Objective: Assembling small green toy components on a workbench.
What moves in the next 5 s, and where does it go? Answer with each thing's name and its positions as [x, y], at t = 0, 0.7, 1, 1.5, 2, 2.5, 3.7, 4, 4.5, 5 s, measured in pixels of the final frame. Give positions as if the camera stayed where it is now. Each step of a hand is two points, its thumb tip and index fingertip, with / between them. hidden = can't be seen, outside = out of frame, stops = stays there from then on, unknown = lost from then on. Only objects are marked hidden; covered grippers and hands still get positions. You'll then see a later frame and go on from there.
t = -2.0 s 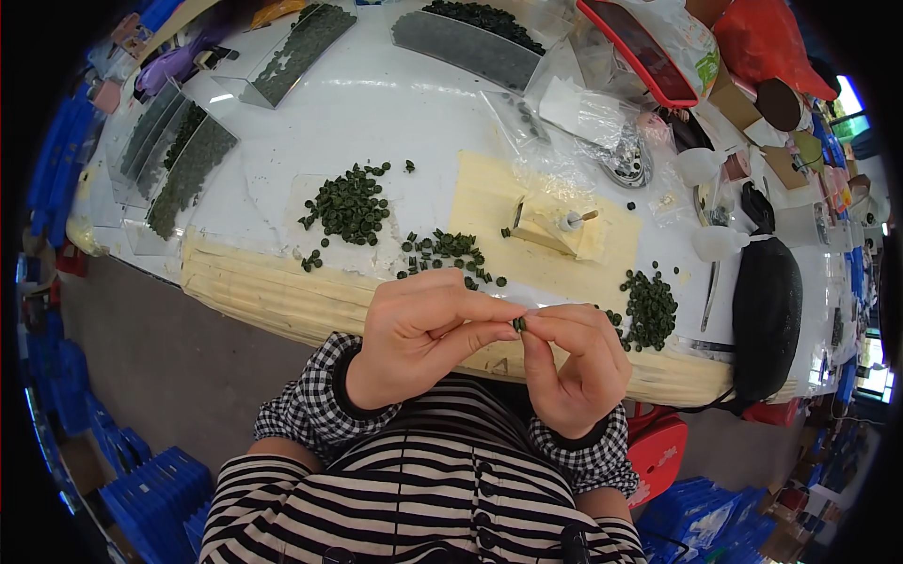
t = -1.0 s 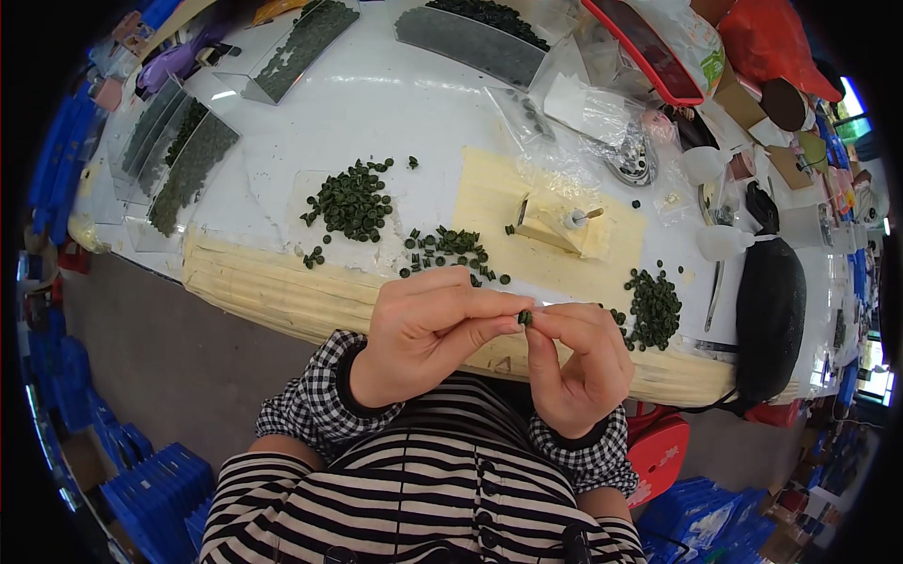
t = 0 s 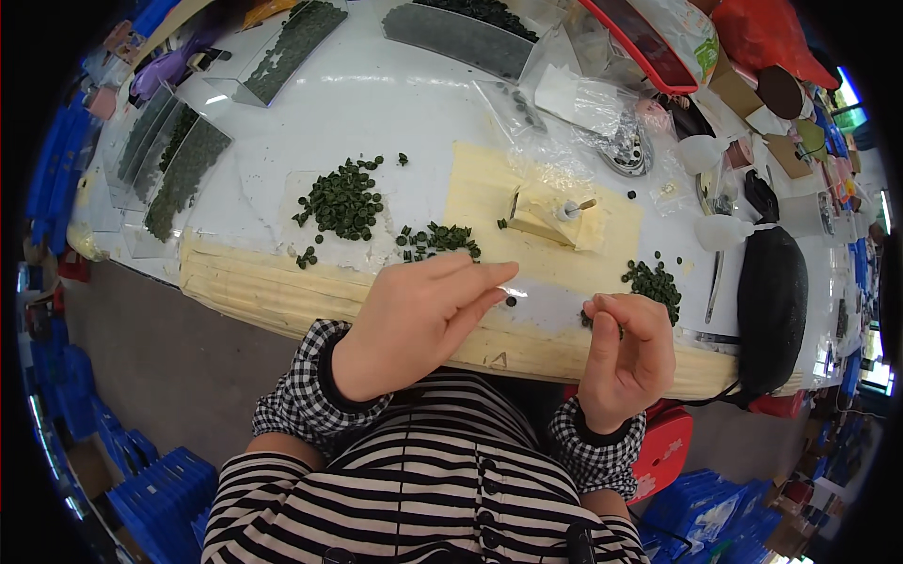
glue applicator needle with wooden handle: [586, 204] [586, 204] [586, 204] [586, 204] [586, 204] [586, 204] [568, 280] [585, 267] [582, 195] [582, 195]
small dark green toy piece: hidden hidden hidden [427, 221] [475, 256] [496, 257] [515, 295] [514, 292] [492, 269] [489, 273]
left hand: [494, 295]/[501, 277] [389, 216]/[433, 206] [406, 222]/[443, 204] [404, 225]/[435, 198] [455, 260]/[484, 241] [474, 259]/[501, 237] [499, 289]/[523, 291] [499, 287]/[521, 287] [471, 270]/[493, 253] [473, 272]/[493, 266]
right hand: [595, 309]/[606, 301] [609, 301]/[617, 294] [597, 320]/[602, 311] [585, 314]/[594, 309] [572, 304]/[574, 285] [602, 221]/[610, 199] [580, 266]/[572, 259] [603, 249]/[597, 249] [596, 216]/[609, 202] [568, 308]/[574, 290]

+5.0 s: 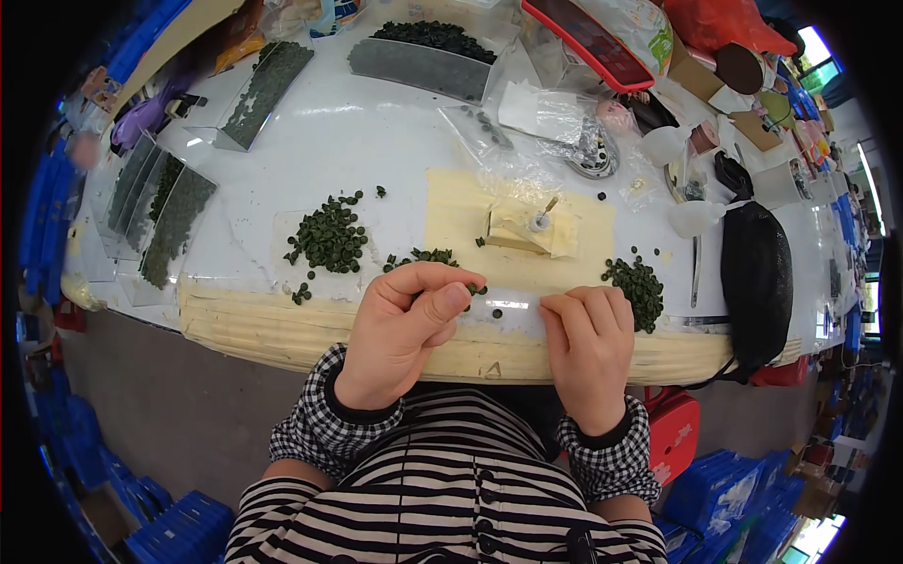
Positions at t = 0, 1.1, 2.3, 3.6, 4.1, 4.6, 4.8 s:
small dark green toy piece: [471, 289] [500, 311] stops
left hand: [457, 290]/[475, 282] [492, 323]/[494, 296] stops
right hand: [553, 312]/[556, 295] [505, 325]/[513, 306] [505, 333]/[511, 312] stops

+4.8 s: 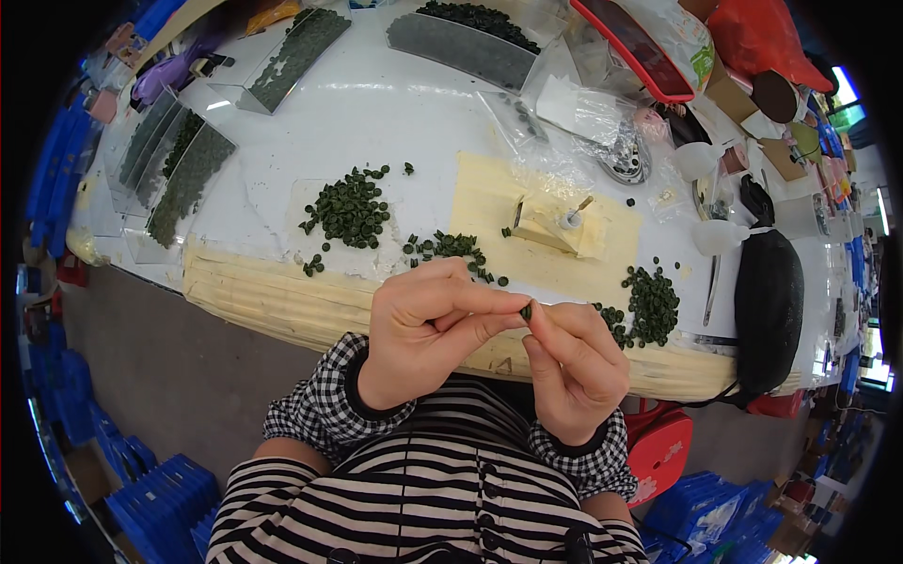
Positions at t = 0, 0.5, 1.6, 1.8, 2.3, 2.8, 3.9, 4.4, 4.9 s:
right hand: [522, 336]/[530, 304] [520, 337]/[527, 309] [528, 333]/[534, 304] [527, 332]/[536, 305] [525, 331]/[534, 304] [526, 330]/[532, 305] [525, 332]/[533, 304] [522, 334]/[530, 307] [570, 315]/[582, 288]

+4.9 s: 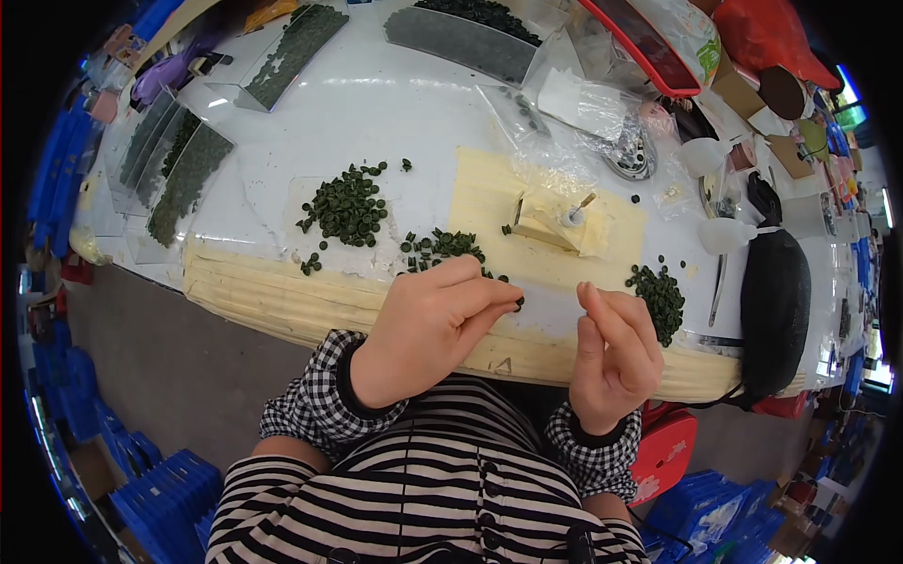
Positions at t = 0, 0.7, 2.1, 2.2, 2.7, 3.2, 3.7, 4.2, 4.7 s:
small dark green toy piece: hidden hidden [430, 247] [435, 247] [482, 270] [526, 291] [523, 278] [519, 265] [516, 252]
left hand: [506, 307]/[516, 288] [411, 229]/[435, 198] [407, 236]/[440, 223] [409, 237]/[442, 226] [481, 282]/[503, 272] [504, 295]/[533, 285] [528, 287]/[547, 278] [519, 297]/[538, 282] [498, 254]/[526, 251]
right hand: [572, 316]/[585, 289] [511, 314]/[518, 291] [511, 299]/[511, 278] [508, 298]/[509, 276] [527, 319]/[536, 298] [531, 306]/[542, 286] [547, 299]/[552, 268] [553, 310]/[557, 273] [593, 215]/[602, 202]

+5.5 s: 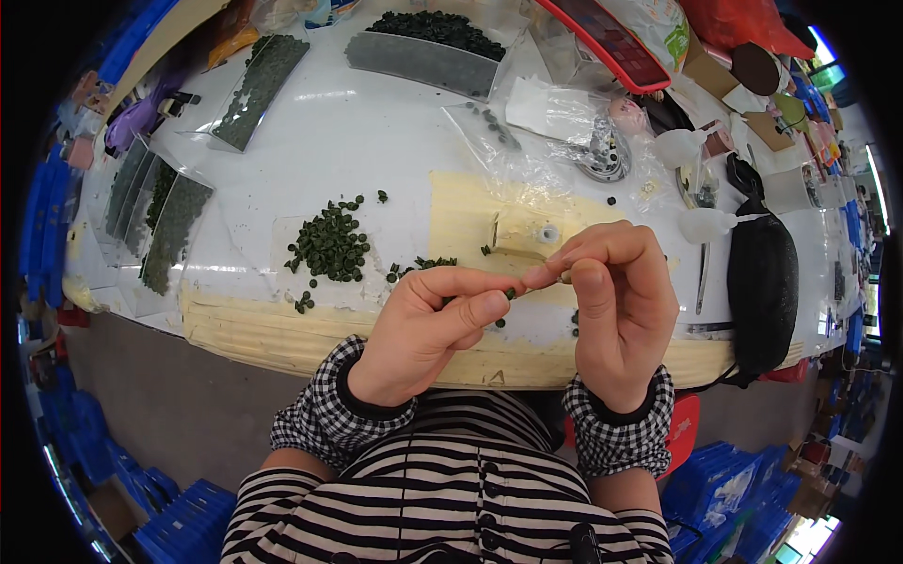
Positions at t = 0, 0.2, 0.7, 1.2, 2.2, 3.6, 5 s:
glue applicator needle with wooden handle: [564, 278] [560, 276] [573, 227] [559, 222] stops
small dark green round cap: hidden hidden hidden [573, 318] [527, 300] [520, 306] [516, 307]
left hand: [495, 297]/[516, 279] [494, 298]/[514, 280] [489, 296]/[510, 282] [480, 302]/[500, 286] [504, 317]/[515, 284] [504, 320]/[512, 290] [496, 319]/[503, 293]
right hand: [583, 261]/[574, 260] [579, 261]/[571, 260] [582, 218]/[595, 215] [589, 325]/[590, 310] [525, 316]/[530, 293] [519, 331]/[525, 303] [515, 334]/[519, 302]

